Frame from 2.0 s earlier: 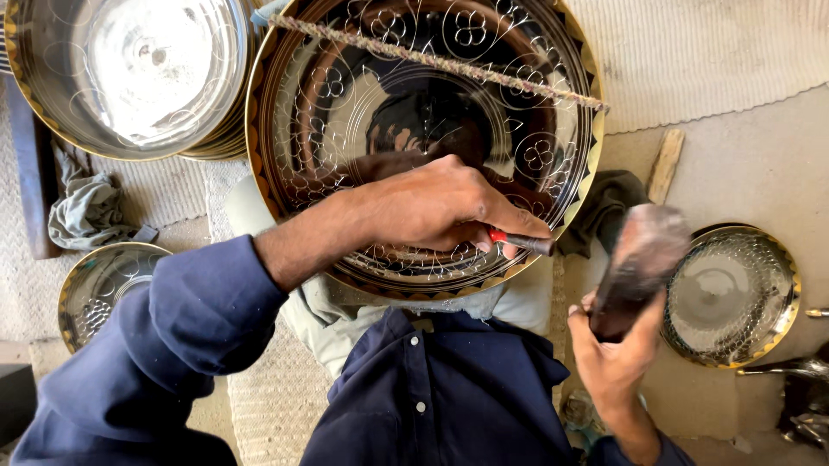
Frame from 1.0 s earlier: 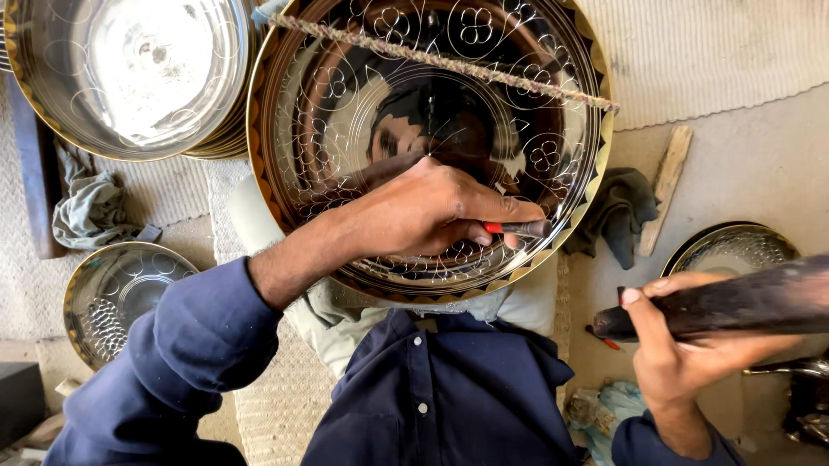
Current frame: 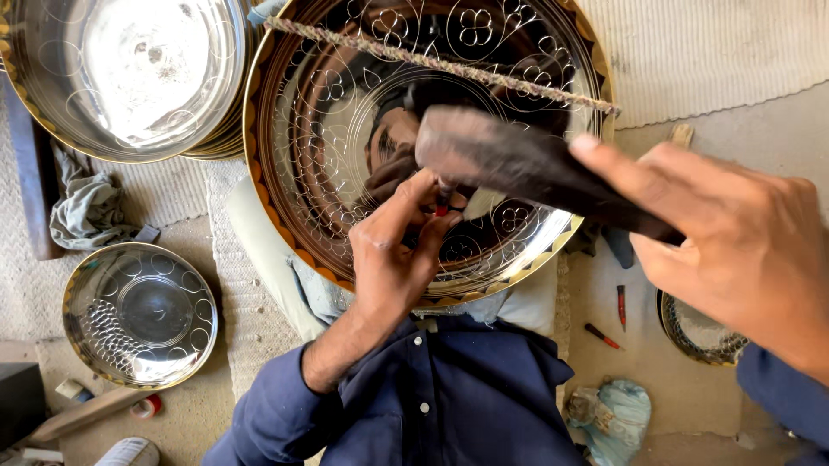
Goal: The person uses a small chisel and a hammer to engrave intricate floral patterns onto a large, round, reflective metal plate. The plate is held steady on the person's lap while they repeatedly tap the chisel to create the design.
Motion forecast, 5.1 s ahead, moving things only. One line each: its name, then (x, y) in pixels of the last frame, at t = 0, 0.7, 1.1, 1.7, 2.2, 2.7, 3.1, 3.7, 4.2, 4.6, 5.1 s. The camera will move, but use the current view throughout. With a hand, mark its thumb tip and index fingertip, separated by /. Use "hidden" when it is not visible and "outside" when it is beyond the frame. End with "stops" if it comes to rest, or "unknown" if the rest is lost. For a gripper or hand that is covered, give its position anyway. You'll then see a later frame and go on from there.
small metal chisel with red band: (443, 198) (490, 204) (515, 243) (507, 240) (470, 211) (442, 193) (438, 194) (495, 221) (501, 252) (468, 212) (432, 198)
dark wooden mallet block: (544, 172) (758, 202) (636, 265) (652, 255) (560, 206) (538, 155) (544, 180) (632, 217) (572, 263) (556, 207) (546, 154)
left hand: (446, 214)/(441, 164) (470, 226)/(500, 183) (483, 245)/(543, 233) (484, 248)/(536, 229) (451, 221)/(483, 177) (440, 218)/(442, 172) (448, 217)/(441, 170) (467, 236)/(504, 203) (477, 257)/(530, 238) (448, 228)/(478, 182) (444, 226)/(436, 180)
right hand: (639, 215)/(586, 132) (647, 248)/(694, 201) (575, 299)/(614, 263) (578, 290)/(632, 255) (617, 249)/(627, 180) (625, 219)/(590, 134) (638, 236)/(589, 158) (613, 269)/(649, 214) (577, 297)/(624, 258) (609, 250)/(627, 177) (618, 213)/(606, 135)

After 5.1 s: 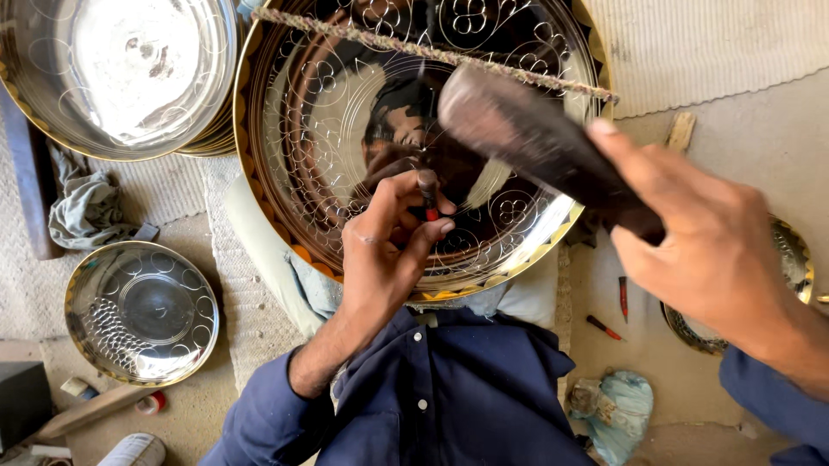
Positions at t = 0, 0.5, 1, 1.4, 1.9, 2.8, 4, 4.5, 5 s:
small metal chisel with red band: (430, 195) (483, 216) (503, 270) (497, 285) (481, 232) (451, 205) (500, 285) (465, 223) (433, 223)
dark wooden mallet block: (547, 149) (601, 176) (615, 296) (562, 299) (625, 264) (596, 203) (634, 311) (615, 243) (533, 194)
left hand: (442, 224)/(434, 177) (464, 235)/(494, 194) (472, 272)/(530, 262) (478, 282)/(531, 279) (468, 252)/(508, 210) (452, 236)/(453, 183) (464, 283)/(522, 279) (449, 246)/(470, 196) (440, 245)/(434, 200)
right hand: (621, 208)/(607, 129) (608, 263)/(610, 179) (578, 320)/(629, 295) (564, 309)/(621, 300) (560, 306)/(605, 270) (620, 261)/(677, 201) (582, 329)/(632, 301) (607, 281)/(684, 234) (598, 235)/(571, 159)

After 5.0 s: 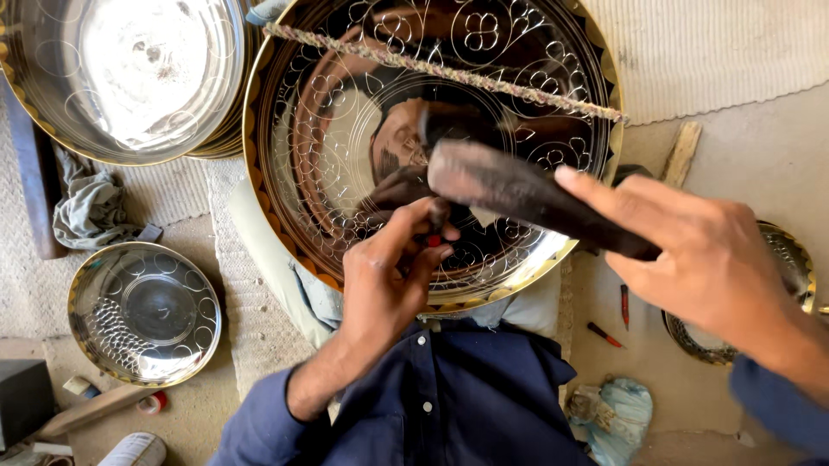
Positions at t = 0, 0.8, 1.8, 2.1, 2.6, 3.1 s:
small metal chisel with red band: (437, 225) (470, 230) (469, 230) (435, 223) (455, 222) (491, 246)
dark wooden mallet block: (538, 198) (661, 260) (570, 228) (562, 174) (577, 177) (585, 240)
left hand: (442, 247)/(438, 203) (465, 258)/(479, 200) (447, 253)/(477, 198) (442, 252)/(432, 196) (454, 253)/(450, 201) (470, 265)/(509, 218)
right hand: (601, 240)/(577, 164) (601, 327)/(635, 262) (620, 281)/(621, 202) (620, 247)/(595, 161) (636, 238)/(617, 154) (605, 304)/(617, 226)

